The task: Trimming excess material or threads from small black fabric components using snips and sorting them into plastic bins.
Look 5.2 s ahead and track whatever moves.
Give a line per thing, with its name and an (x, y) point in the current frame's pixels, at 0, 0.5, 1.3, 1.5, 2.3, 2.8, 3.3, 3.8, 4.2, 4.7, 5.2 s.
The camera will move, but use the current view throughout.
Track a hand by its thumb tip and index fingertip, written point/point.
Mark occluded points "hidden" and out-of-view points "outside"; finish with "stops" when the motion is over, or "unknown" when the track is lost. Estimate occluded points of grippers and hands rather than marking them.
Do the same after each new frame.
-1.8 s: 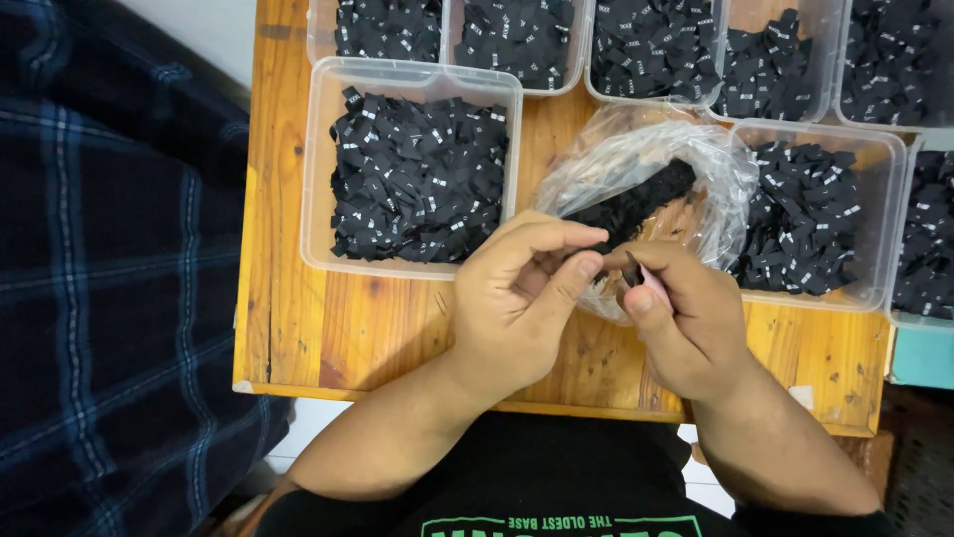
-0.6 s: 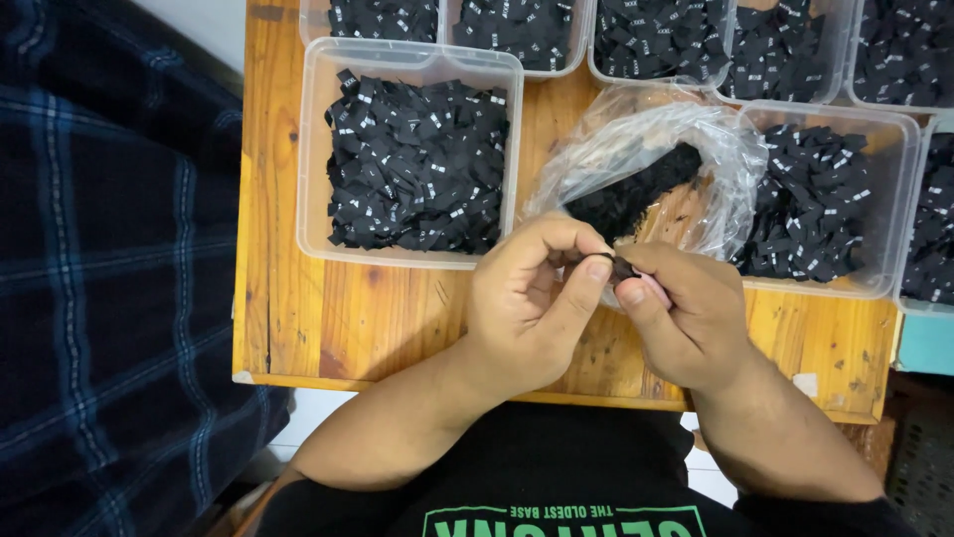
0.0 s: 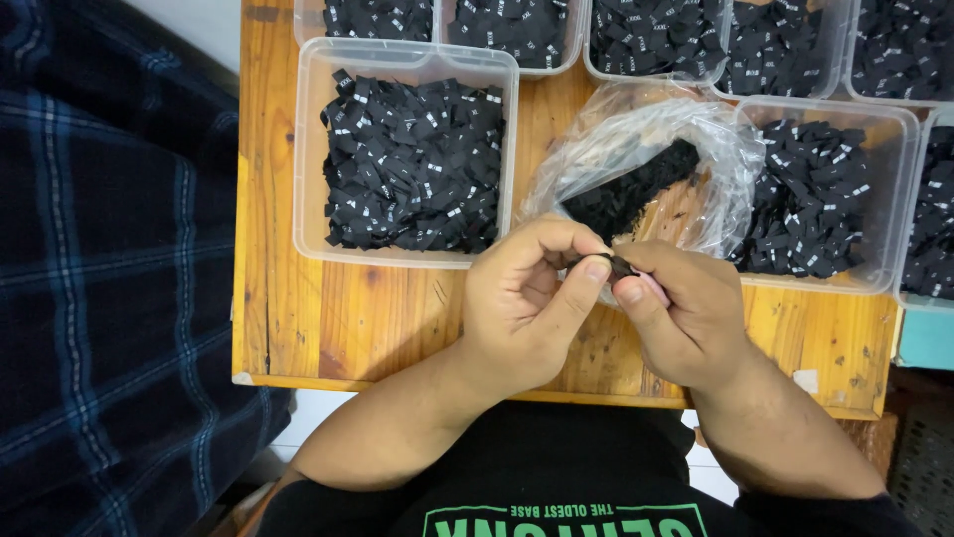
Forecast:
pink-handled thread snips: (642, 277) (642, 276) (643, 276) (645, 277) (644, 282) (645, 284) (647, 285) (646, 284) (660, 261) (652, 267) (645, 274)
small black fabric label: (595, 257) (596, 255) (597, 255) (602, 260) (604, 266) (607, 269) (612, 276) (611, 277) (608, 258) (606, 252) (614, 261)
left hand: (598, 263)/(603, 256) (597, 261)/(602, 257) (598, 260)/(601, 255) (605, 265)/(606, 261) (605, 269)/(608, 265) (604, 271)/(608, 274) (610, 277)/(613, 280) (608, 279)/(612, 282) (602, 261)/(608, 258) (599, 257)/(605, 250) (608, 265)/(615, 258)
right hand: (628, 282)/(609, 267) (626, 280)/(608, 268) (626, 280)/(607, 264) (628, 281)/(609, 263) (627, 286)/(608, 270) (627, 289)/(606, 273) (628, 292)/(610, 273) (628, 290)/(610, 274) (652, 270)/(619, 268) (640, 273)/(611, 261) (632, 280)/(610, 267)

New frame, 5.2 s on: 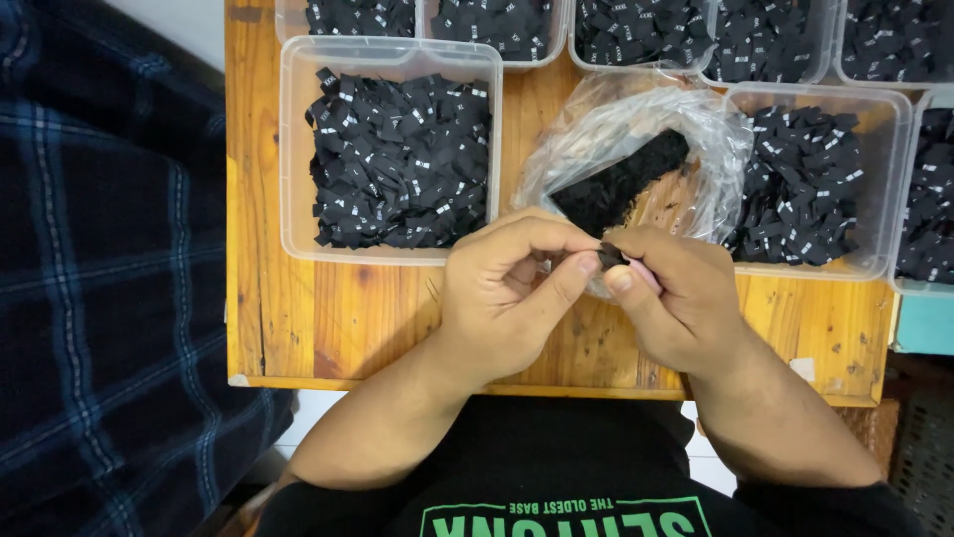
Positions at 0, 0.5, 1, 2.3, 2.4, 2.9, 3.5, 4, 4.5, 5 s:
pink-handled thread snips: (634, 265) (633, 268) (632, 269) (710, 237) (710, 239) (806, 32) (852, 15) (801, 195) (760, 230) (731, 239)
small black fabric label: (599, 254) (599, 254) (598, 257) (633, 236) (634, 237) hidden hidden hidden hidden hidden
left hand: (593, 257)/(600, 250) (596, 259)/(599, 252) (591, 261)/(597, 258) (593, 258)/(613, 224) (590, 255)/(610, 224) (484, 170)/(481, 154) (388, 138)/(402, 114) (400, 163)/(427, 157) (465, 225)/(468, 210) (464, 224)/(472, 193)
right hand: (620, 272)/(599, 260) (619, 272)/(598, 257) (617, 277)/(596, 264) (661, 232)/(659, 235) (659, 234)/(659, 234) (753, 30)/(757, 57) outside (753, 178)/(738, 125) (714, 207)/(701, 154) (675, 213)/(667, 175)

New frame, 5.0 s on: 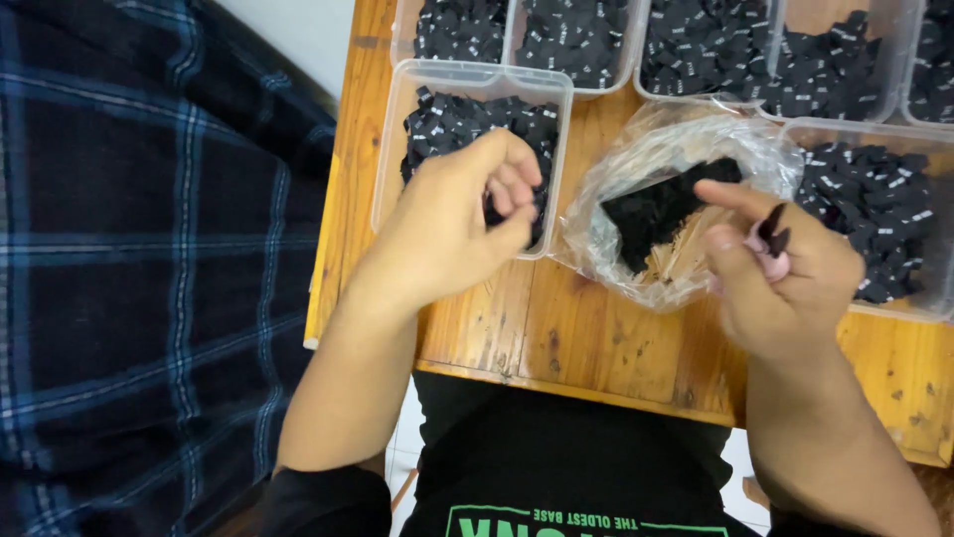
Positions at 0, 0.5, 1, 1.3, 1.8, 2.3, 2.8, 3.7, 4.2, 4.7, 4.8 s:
pink-handled thread snips: (769, 251) (751, 253) (749, 240) (755, 227) (734, 242) (731, 249) (740, 246) (740, 250) (739, 252) (690, 247) (689, 249)
left hand: (524, 215)/(534, 189) (653, 238)/(668, 205) (652, 232)/(661, 203) (663, 245)/(669, 212) (652, 225)/(665, 226) (666, 231)/(672, 224) (652, 242)/(657, 194) (664, 248)/(665, 203) (669, 242)/(671, 226) (646, 235)/(659, 220) (645, 238)/(659, 219)
right hand: (717, 224)/(711, 189) (694, 240)/(683, 232) (697, 225)/(694, 231) (707, 216)/(697, 220) (680, 237)/(672, 223) (674, 246)/(672, 241) (683, 243)/(678, 236) (689, 247)/(682, 245) (687, 246)/(683, 248) (686, 254)/(662, 235) (679, 255)/(660, 237)

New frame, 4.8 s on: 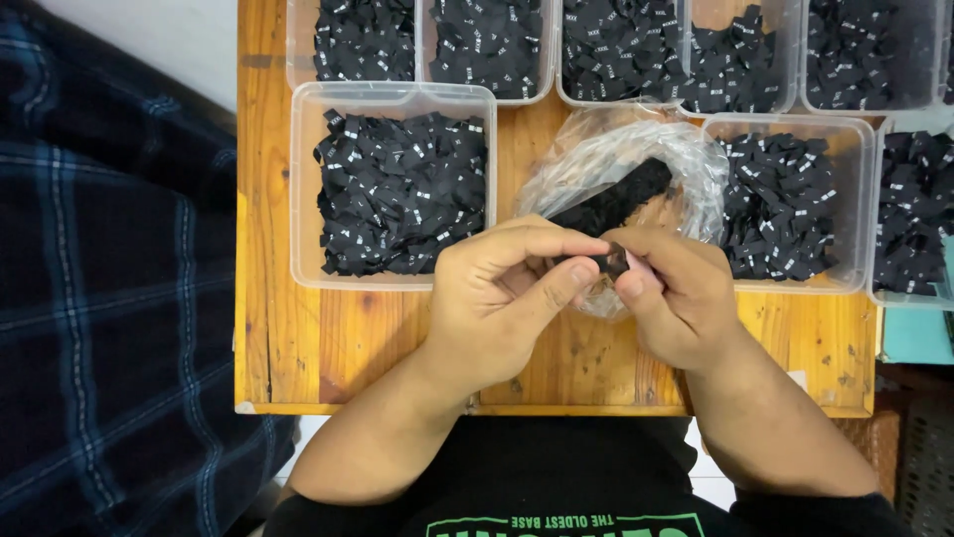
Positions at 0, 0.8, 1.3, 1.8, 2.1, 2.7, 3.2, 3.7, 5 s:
pink-handled thread snips: (632, 264) (636, 266) (633, 263) (632, 267) (633, 266) (634, 273) (662, 264) (675, 264) (679, 266)
left hand: (591, 269)/(602, 248) (594, 267)/(606, 253) (585, 265)/(596, 255) (588, 263)/(597, 257) (594, 269)/(603, 258) (594, 265)/(602, 262) (591, 260)/(592, 239) (610, 274)/(617, 250) (601, 269)/(602, 269)
right hand: (625, 275)/(602, 252) (615, 275)/(600, 249) (612, 275)/(597, 244) (608, 281)/(593, 249) (610, 283)/(595, 247) (612, 281)/(599, 263) (632, 288)/(617, 246) (626, 259)/(624, 262) (631, 260)/(626, 266)

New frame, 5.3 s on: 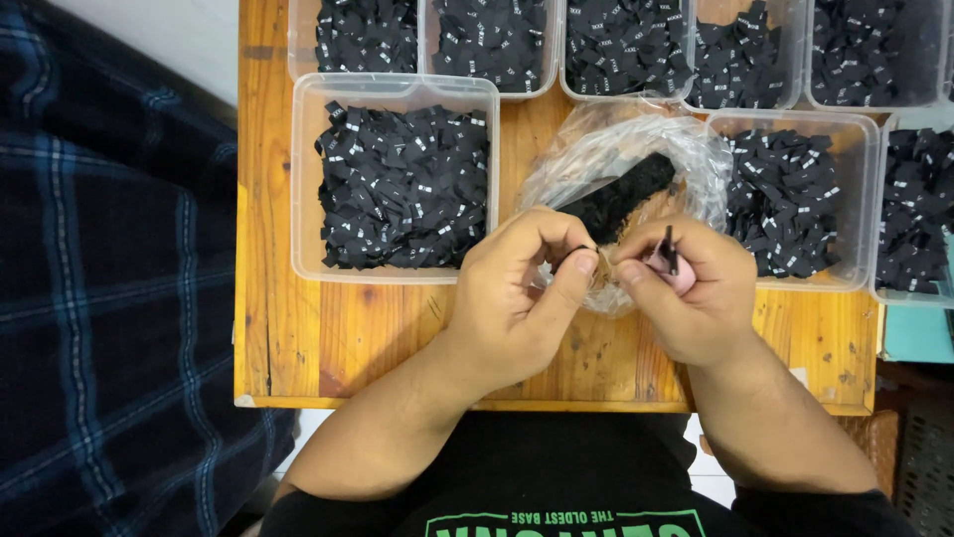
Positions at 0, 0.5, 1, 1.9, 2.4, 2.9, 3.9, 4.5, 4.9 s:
pink-handled thread snips: (671, 264) (639, 263) (630, 269) stops
right hand: (621, 262)/(620, 259) (629, 274)/(600, 256) (618, 278)/(604, 263) stops

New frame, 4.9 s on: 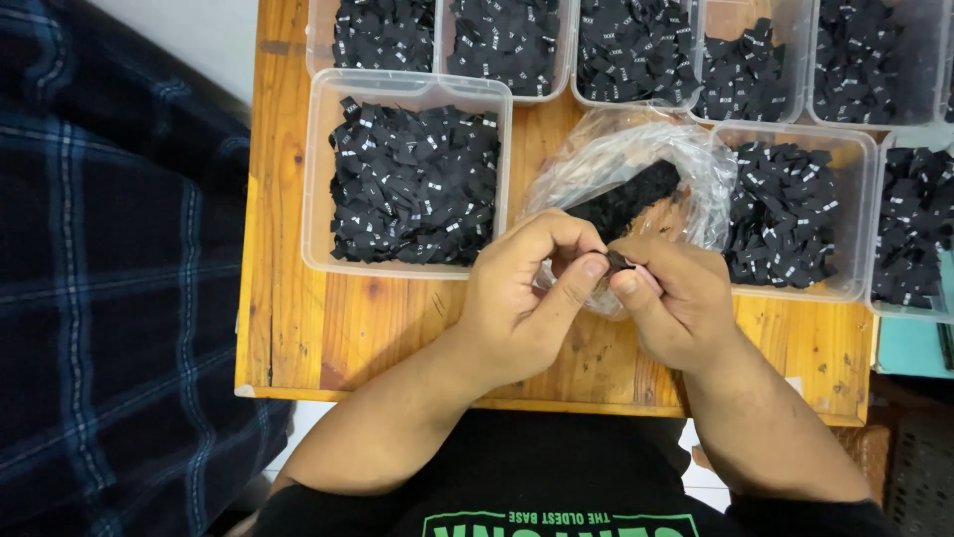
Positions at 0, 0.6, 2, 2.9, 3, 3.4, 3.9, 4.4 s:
pink-handled thread snips: (635, 270) (634, 268) (640, 264) (644, 260) (659, 262) (671, 263) (679, 263) (681, 261)
left hand: (599, 258)/(600, 265) (589, 252)/(594, 260) (597, 255)/(601, 252) (596, 252)/(603, 225) (605, 259)/(607, 232) (614, 269)/(614, 249) (620, 275)/(619, 248) (609, 268)/(617, 248)
right hand: (623, 277)/(607, 268) (622, 275)/(609, 264) (632, 264)/(616, 267) (632, 269)/(618, 258) (645, 291)/(625, 258) (634, 262)/(627, 257) (642, 259)/(635, 262) (640, 254)/(637, 258)

